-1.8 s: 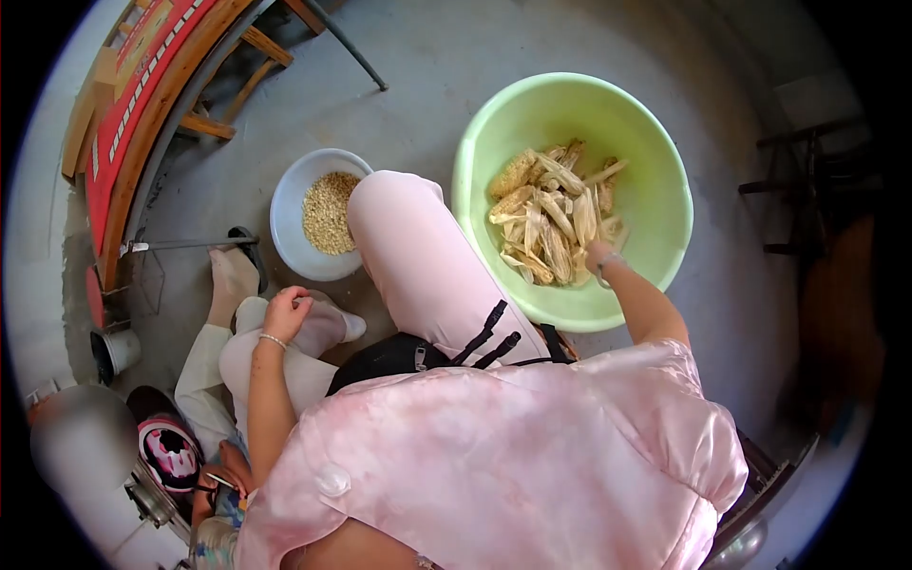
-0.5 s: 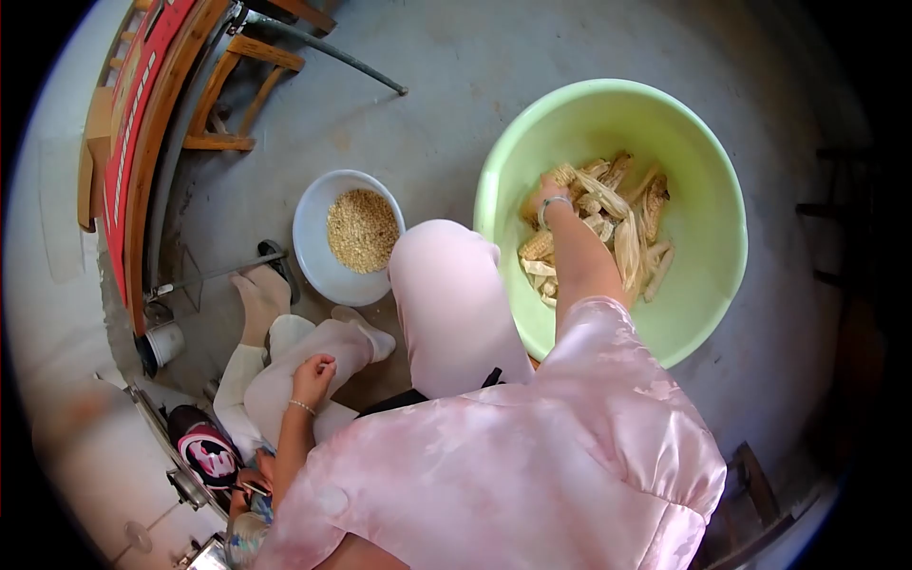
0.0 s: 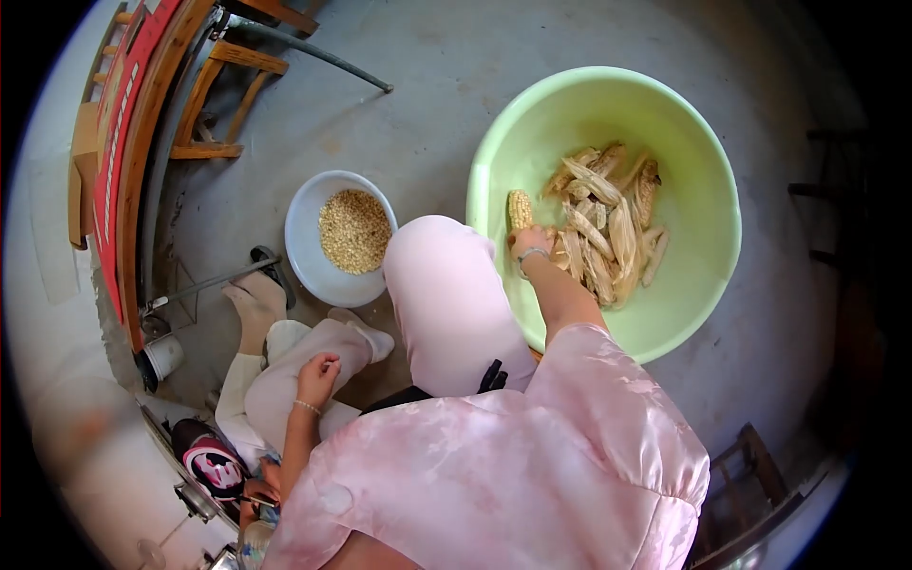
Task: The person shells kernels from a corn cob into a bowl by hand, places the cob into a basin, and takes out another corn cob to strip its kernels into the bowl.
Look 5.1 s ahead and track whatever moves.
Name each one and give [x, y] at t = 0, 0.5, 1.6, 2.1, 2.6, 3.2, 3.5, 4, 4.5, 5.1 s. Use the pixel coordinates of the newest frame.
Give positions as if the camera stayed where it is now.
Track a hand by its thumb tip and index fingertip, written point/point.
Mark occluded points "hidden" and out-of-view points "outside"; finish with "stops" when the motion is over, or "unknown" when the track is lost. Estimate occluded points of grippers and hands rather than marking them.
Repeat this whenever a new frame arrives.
pale yellow corn cob: [520, 217] [556, 216] [524, 346] [575, 376] [578, 386] [576, 372] [537, 326] [541, 307] [572, 335] [570, 373]
left hand: [337, 364]/[335, 360] [326, 329]/[328, 323] [467, 342]/[487, 273] [553, 424]/[553, 345] [533, 417]/[534, 365] [532, 380]/[543, 334] [529, 353]/[509, 277] [529, 347]/[514, 273] [544, 380]/[543, 301] [516, 371]/[554, 350]
right hand: [517, 245]/[513, 239] [563, 239]/[557, 224] [563, 357]/[567, 324] [648, 347]/[645, 341] [658, 332]/[637, 317] [647, 361]/[627, 337] [720, 334]/[723, 314] [691, 303]/[693, 233] [672, 266]/[643, 245] [610, 323]/[612, 308]

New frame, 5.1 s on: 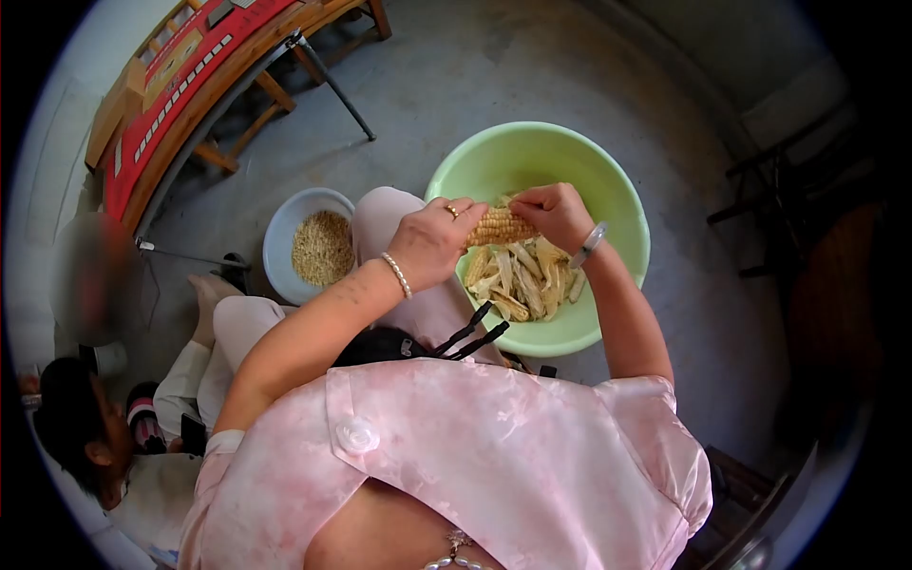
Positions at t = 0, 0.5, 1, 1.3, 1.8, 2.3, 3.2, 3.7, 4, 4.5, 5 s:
pale yellow corn cob: [494, 225] [480, 199] [499, 206] [493, 190] [482, 197] [459, 185] [458, 183] [290, 175] [98, 277] [76, 367] [189, 265]
green plastic basin: [537, 238] [537, 238] [537, 238] [537, 238] [537, 238] [537, 238] [537, 238] [537, 238] [537, 235] [505, 154] [471, 116]
left hand: [459, 242]/[482, 206] [468, 221]/[465, 199] [491, 239]/[482, 205] [492, 226]/[472, 194] [463, 198]/[477, 201] [436, 168]/[467, 195] [448, 185]/[463, 192] [252, 196]/[319, 167] [136, 370]/[135, 311] [131, 442]/[116, 398] [171, 283]/[198, 253]
right hand: [516, 201]/[519, 202] [574, 172]/[574, 173] [543, 168]/[537, 194] [528, 162]/[529, 169] [510, 170]/[498, 172] [518, 190]/[521, 216] [546, 196]/[538, 200] [619, 314]/[630, 322] [588, 323]/[587, 328] [547, 232]/[540, 234] [295, 135]/[300, 130]

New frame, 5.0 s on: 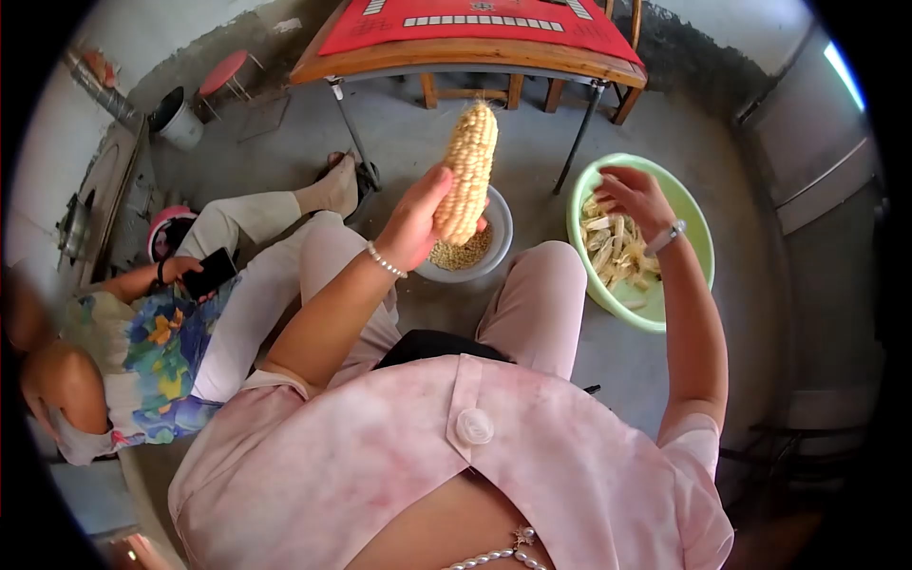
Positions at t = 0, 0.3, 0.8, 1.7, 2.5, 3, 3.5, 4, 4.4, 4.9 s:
pale yellow corn cob: [466, 172] [426, 158] [454, 183] [436, 169] [432, 169] [430, 169] [437, 178] [448, 178] stops
left hand: [439, 167]/[476, 171] [432, 201]/[425, 148] [397, 158]/[399, 153] [298, 138]/[305, 147] [377, 111]/[375, 124] [409, 136]/[402, 164] [422, 151]/[415, 168] [429, 149]/[416, 167] [422, 146]/[415, 161] [429, 147]/[420, 160]
right hand: [603, 176]/[597, 170] [414, 138]/[413, 146] [450, 167]/[445, 175] [431, 184]/[431, 166] [424, 189]/[436, 159] [428, 187]/[435, 152] [429, 199]/[432, 175] [437, 196]/[440, 176] [446, 191]/[454, 167] [443, 196]/[444, 170]

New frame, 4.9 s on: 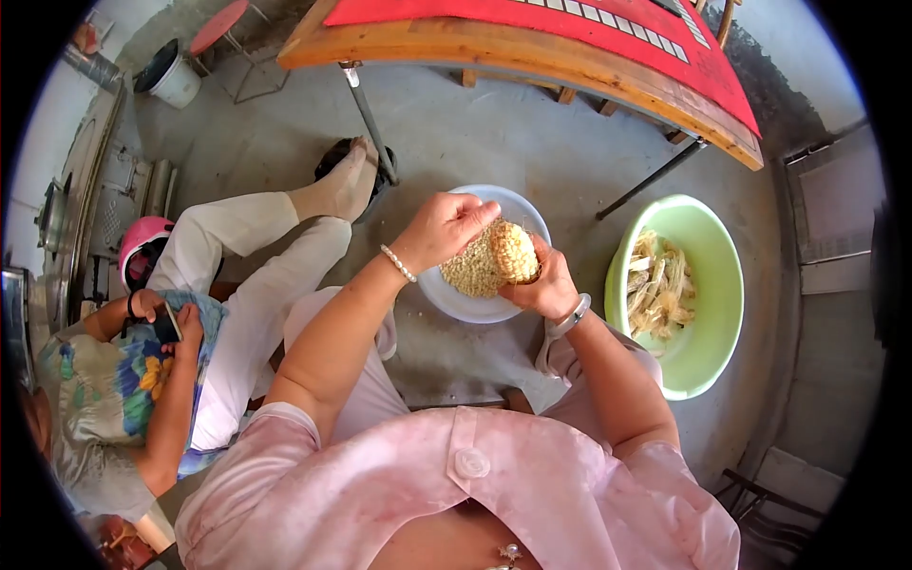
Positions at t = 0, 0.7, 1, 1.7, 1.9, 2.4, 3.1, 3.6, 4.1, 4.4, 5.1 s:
pale yellow corn cob: [514, 254] [513, 265] [510, 268] [507, 263] [505, 259] [511, 256] [504, 270] [508, 260] [515, 252] stops
left hand: [494, 218]/[477, 232] [501, 255]/[469, 251] [497, 247]/[474, 246] [482, 249]/[468, 247] [475, 248]/[475, 243] [487, 247]/[473, 241] [476, 262]/[467, 258] [482, 249]/[475, 248] [495, 236]/[479, 253] [500, 235]/[477, 248] [506, 257]/[470, 250]
right hand: [501, 291]/[505, 243] [511, 292]/[510, 244] [508, 297]/[506, 251] [516, 287]/[514, 241] [515, 286]/[513, 242] [512, 285]/[517, 239] [523, 289]/[517, 255] [523, 291]/[521, 251] [522, 283]/[522, 238] [523, 283]/[522, 242] [522, 275]/[524, 234]

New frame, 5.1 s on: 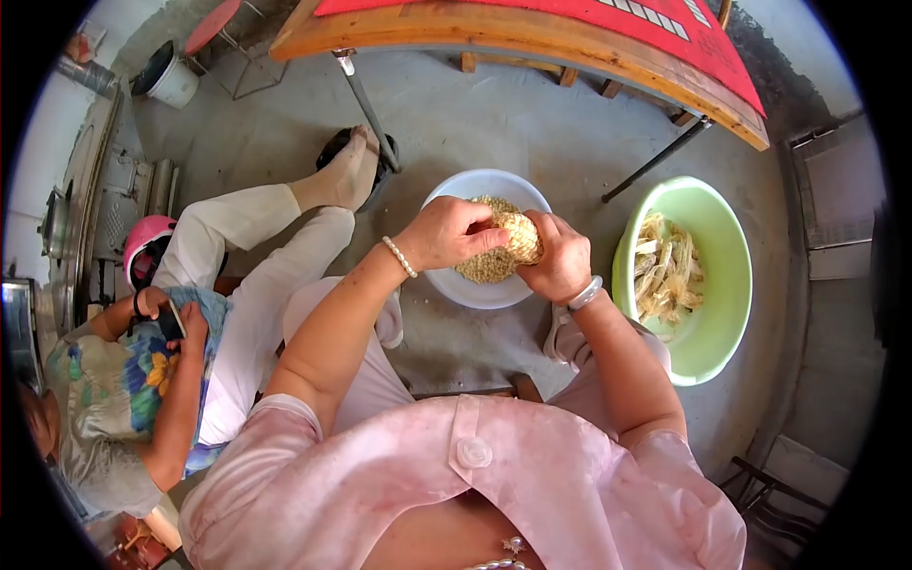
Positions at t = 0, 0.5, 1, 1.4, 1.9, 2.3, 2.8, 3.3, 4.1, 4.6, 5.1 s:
left hand: [507, 239]/[471, 233] [505, 231]/[476, 232] [503, 215]/[495, 215] [503, 214]/[496, 205] [495, 205]/[496, 204] [484, 194]/[488, 199] [483, 196]/[492, 199] [478, 197]/[491, 202] [486, 195]/[496, 194] [479, 183]/[492, 194] [484, 196]/[487, 192]
right hand: [525, 258]/[526, 216] [525, 258]/[527, 216] [522, 248]/[533, 207] [513, 255]/[526, 205] [490, 275]/[507, 210] [490, 280]/[493, 245] [489, 282]/[497, 245] [489, 285]/[496, 247] [497, 275]/[504, 230] [497, 273]/[506, 226] [506, 261]/[517, 213]

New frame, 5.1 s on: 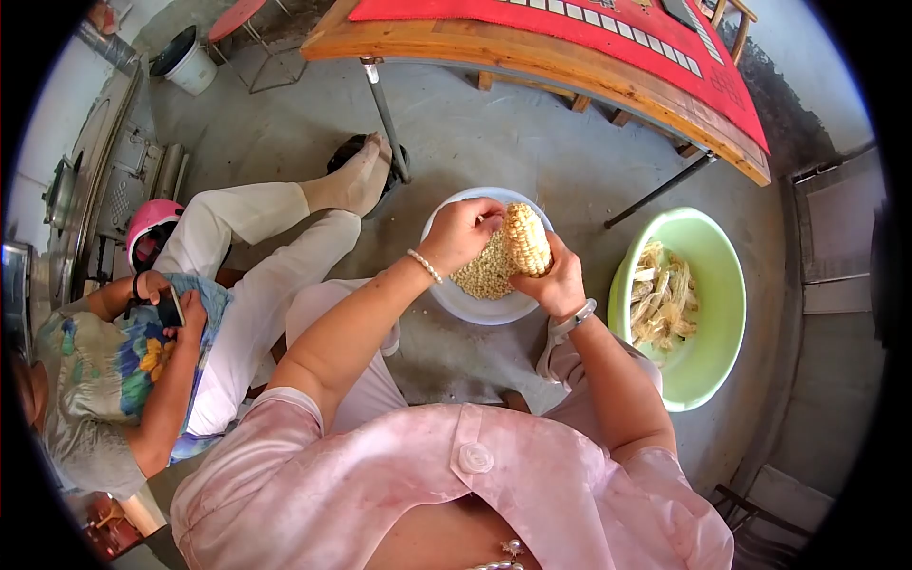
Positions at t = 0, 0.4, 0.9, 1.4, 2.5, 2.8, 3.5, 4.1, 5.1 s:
pale yellow corn cob: [527, 241] [521, 247] [511, 249] [509, 263] [519, 255] [519, 260] [528, 242] [526, 242] [528, 250]
left hand: [497, 214]/[500, 210] [502, 203]/[487, 221] [498, 198]/[476, 216] [508, 229]/[496, 218] [510, 216]/[482, 242] [511, 220]/[491, 238] [502, 209]/[498, 222] [505, 221]/[498, 213] [498, 211]/[493, 212]
right hand: [513, 278]/[527, 233] [518, 277]/[532, 232] [524, 275]/[529, 239] [527, 282]/[526, 246] [513, 294]/[513, 252] [512, 300]/[508, 261] [515, 280]/[526, 243] [517, 276]/[530, 240] [517, 278]/[530, 233]

